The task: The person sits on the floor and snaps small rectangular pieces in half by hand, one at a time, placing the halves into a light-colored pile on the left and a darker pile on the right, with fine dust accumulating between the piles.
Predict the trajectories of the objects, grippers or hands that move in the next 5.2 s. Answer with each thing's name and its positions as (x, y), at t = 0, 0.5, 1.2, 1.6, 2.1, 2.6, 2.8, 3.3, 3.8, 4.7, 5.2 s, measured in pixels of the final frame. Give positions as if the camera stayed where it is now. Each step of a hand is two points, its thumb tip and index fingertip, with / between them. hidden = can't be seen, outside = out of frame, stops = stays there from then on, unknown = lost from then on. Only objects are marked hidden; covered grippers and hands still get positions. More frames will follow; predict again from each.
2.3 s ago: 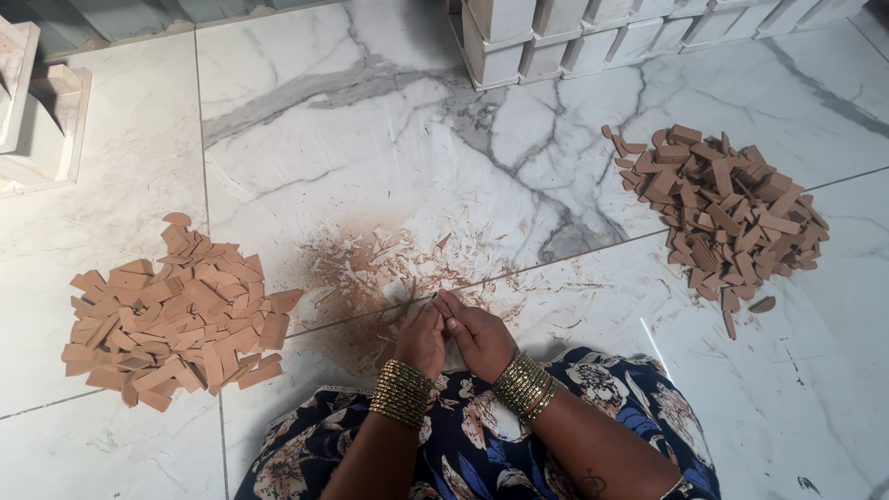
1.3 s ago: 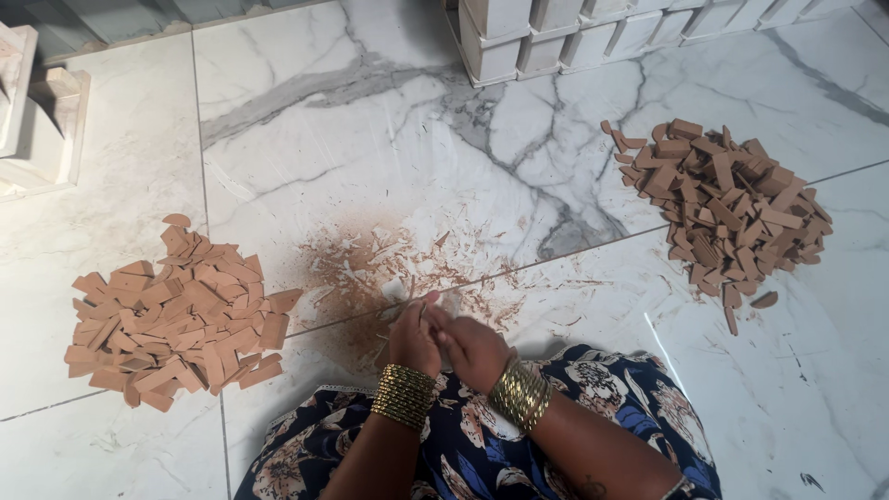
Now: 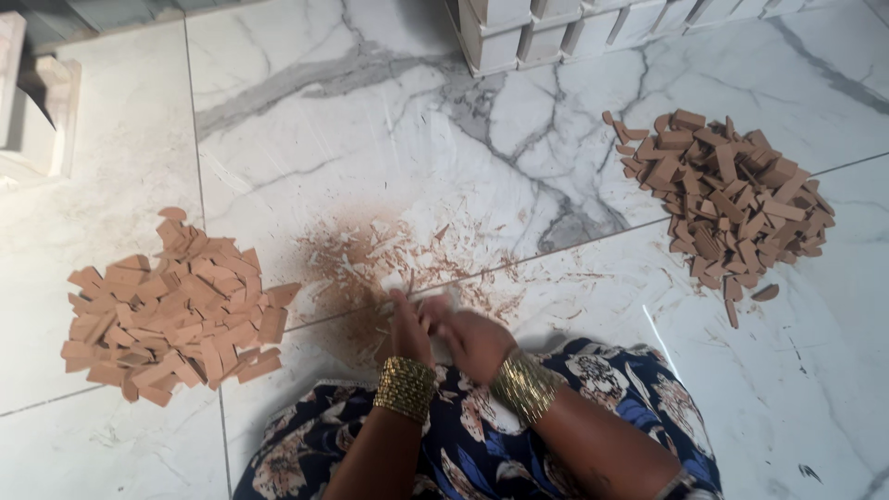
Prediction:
small reddish-brown scraping tool: (436, 310) (444, 304) (436, 313) (443, 309) (456, 288) (298, 295) (341, 282) (405, 280) (460, 278) (435, 309) (454, 303)
small bunch of flat terracotta pieces: (421, 318) (432, 317) (420, 322) (430, 321) (442, 289) (290, 293) (256, 297) hidden hidden hidden hidden
left hand: (389, 288)/(433, 308) (398, 292)/(438, 301) (388, 293)/(446, 302) (389, 292)/(451, 292) (396, 272)/(444, 266) (258, 284)/(269, 289) (254, 282)/(234, 302) (378, 275)/(376, 259) (419, 321)/(413, 311) (390, 286)/(439, 271) (416, 287)/(445, 285)
right hand: (442, 331)/(431, 313) (448, 328)/(438, 305) (438, 337)/(428, 320) (445, 330)/(443, 325) (456, 315)/(460, 279) (283, 310)/(283, 290) (325, 291)/(325, 262) (460, 252)/(441, 217) (449, 285)/(450, 263) (446, 338)/(427, 308) (455, 324)/(441, 294)

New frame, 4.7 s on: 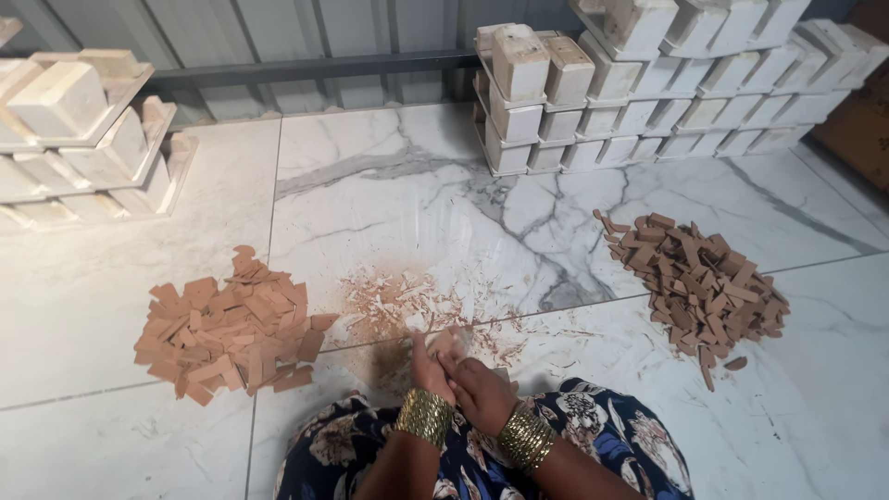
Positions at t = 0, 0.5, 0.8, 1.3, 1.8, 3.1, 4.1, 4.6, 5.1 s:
small reddish-brown scraping tool: (450, 350) (466, 349) (457, 352) (450, 369) (454, 361) (468, 351) (474, 348) (486, 346) (461, 349)
small bunch of flat terracotta pieces: (438, 347) (451, 352) (443, 353) (434, 352) (440, 360) (451, 368) (459, 359) (462, 371) (448, 371)
left hand: (413, 330)/(455, 324) (433, 335)/(458, 338) (425, 335)/(453, 339) (414, 336)/(445, 328) (431, 352)/(446, 347) (425, 350)/(457, 353) (448, 345)/(462, 356) (438, 348)/(470, 344) (417, 350)/(459, 349)
right hand: (457, 377)/(443, 349) (466, 367)/(456, 339) (462, 377)/(457, 350) (454, 392)/(447, 370) (460, 377)/(453, 358) (473, 368)/(467, 335) (470, 364)/(476, 337) (476, 357)/(477, 341) (459, 368)/(459, 373)

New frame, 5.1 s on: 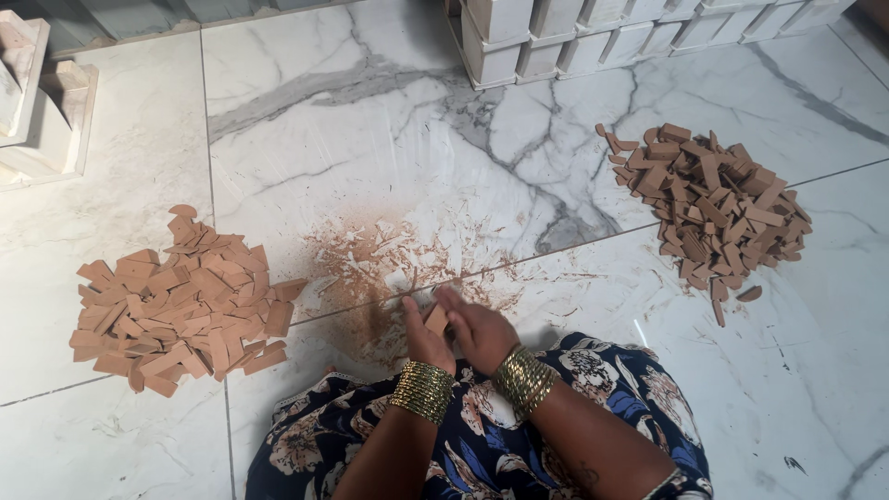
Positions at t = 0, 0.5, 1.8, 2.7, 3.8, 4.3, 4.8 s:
small reddish-brown scraping tool: (447, 299) (441, 307) (439, 304) (450, 303) (446, 311) (452, 308) (442, 323)
small bunch of flat terracotta pieces: (436, 319) (428, 320) (424, 322) (432, 314) (424, 304) (423, 314) (423, 319)
left hand: (400, 301)/(446, 294) (392, 302)/(441, 296) (391, 301)/(445, 302) (433, 301)/(447, 317) (397, 288)/(432, 292) (410, 291)/(419, 303) (413, 294)/(422, 300)
right hand: (447, 321)/(447, 323) (447, 326)/(441, 320) (442, 331)/(439, 320) (449, 337)/(442, 305) (453, 332)/(444, 297) (457, 332)/(447, 299) (451, 340)/(442, 316)

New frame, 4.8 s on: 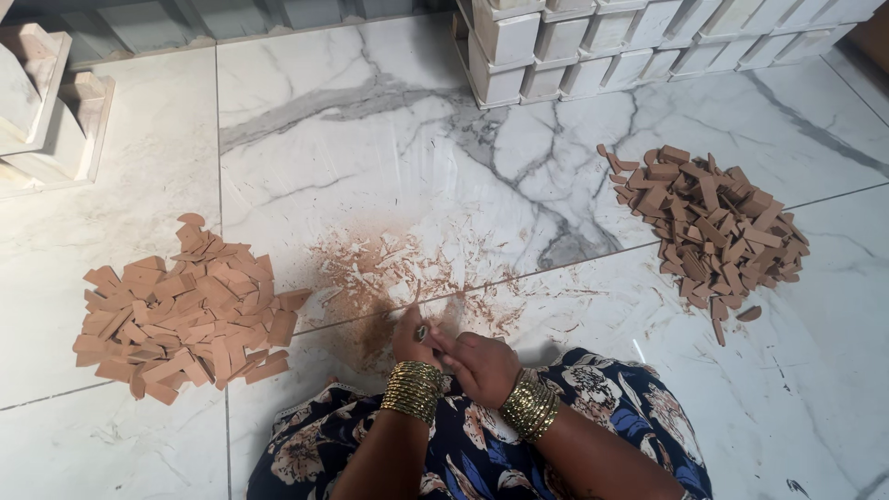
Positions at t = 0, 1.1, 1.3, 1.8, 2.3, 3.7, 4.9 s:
small reddish-brown scraping tool: (443, 337) (454, 308) (446, 321) (458, 309) (418, 340) (472, 312) (469, 314)
small bunch of flat terracotta pieces: (424, 333) (442, 321) (430, 328) (338, 330) (276, 326) hidden hidden
left hand: (415, 307)/(424, 313) (432, 308)/(458, 302) (392, 306)/(445, 293) (302, 304)/(322, 290) (231, 323)/(245, 316) (475, 331)/(466, 320) (465, 325)/(466, 312)
right hand: (452, 355)/(443, 330) (460, 325)/(456, 292) (447, 353)/(442, 315) (458, 327)/(463, 295) (433, 345)/(422, 326) (484, 328)/(474, 300) (476, 332)/(469, 325)

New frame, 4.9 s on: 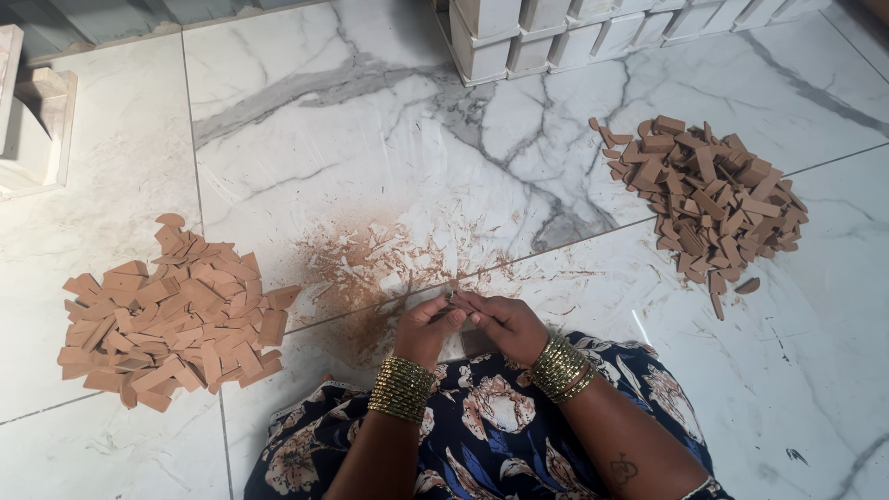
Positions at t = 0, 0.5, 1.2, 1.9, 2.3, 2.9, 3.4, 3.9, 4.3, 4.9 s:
small reddish-brown scraping tool: (463, 301) (455, 297) (454, 296) (448, 307) (445, 301) (438, 310) (446, 306) (448, 296) (456, 291) (449, 296)
small flat terracotta piece: (446, 308) (447, 311) (447, 313) (437, 319) (438, 317) (428, 319) (436, 317) (443, 310) (452, 308) (443, 311)
left hand: (459, 312)/(461, 298) (440, 302)/(449, 299) (442, 303)/(448, 311) (432, 307)/(440, 304) (432, 303)/(436, 308) (431, 314)/(436, 306) (428, 302)/(435, 304) (439, 302)/(449, 292) (448, 306)/(459, 294) (439, 299)/(453, 289)
right hand: (470, 319)/(463, 312) (464, 318)/(454, 287) (462, 314)/(453, 293) (457, 327)/(443, 303) (454, 323)/(440, 296) (447, 327)/(441, 321) (451, 322)/(443, 310) (459, 316)/(450, 297) (464, 307)/(457, 281) (458, 313)/(454, 301)

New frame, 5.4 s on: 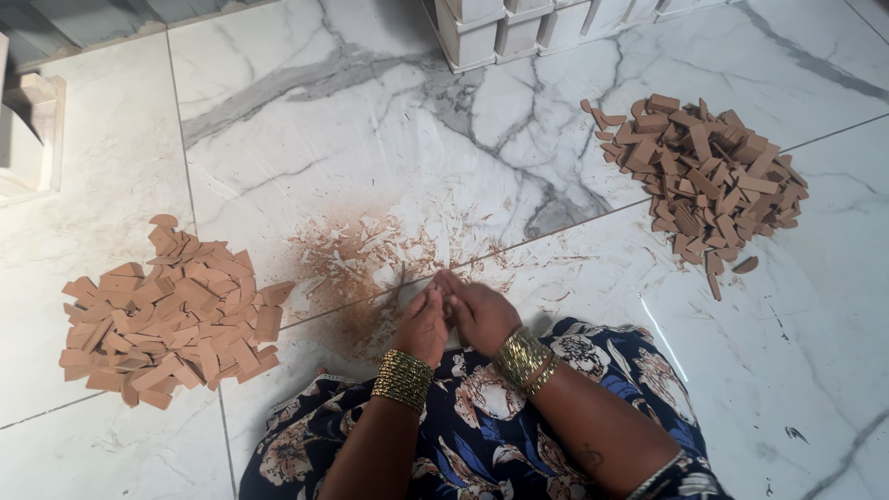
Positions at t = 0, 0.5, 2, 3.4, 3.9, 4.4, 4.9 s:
small reddish-brown scraping tool: (446, 285) (443, 291) (399, 285) hidden hidden hidden hidden
heap of darker terracotta pieces: (706, 179) (706, 179) hidden (715, 165) (701, 169) (671, 182) (667, 174)
left hand: (430, 290)/(443, 276) (433, 290)/(445, 278) (319, 278)/(311, 264) (437, 331)/(440, 326) (516, 304)/(518, 298) (544, 323)/(519, 279) (554, 317)/(531, 275)
right hand: (453, 304)/(443, 277) (452, 306)/(443, 276) (406, 294)/(412, 284) (758, 205)/(763, 194) (673, 245)/(665, 218) (711, 246)/(723, 226) (604, 253)/(595, 228)

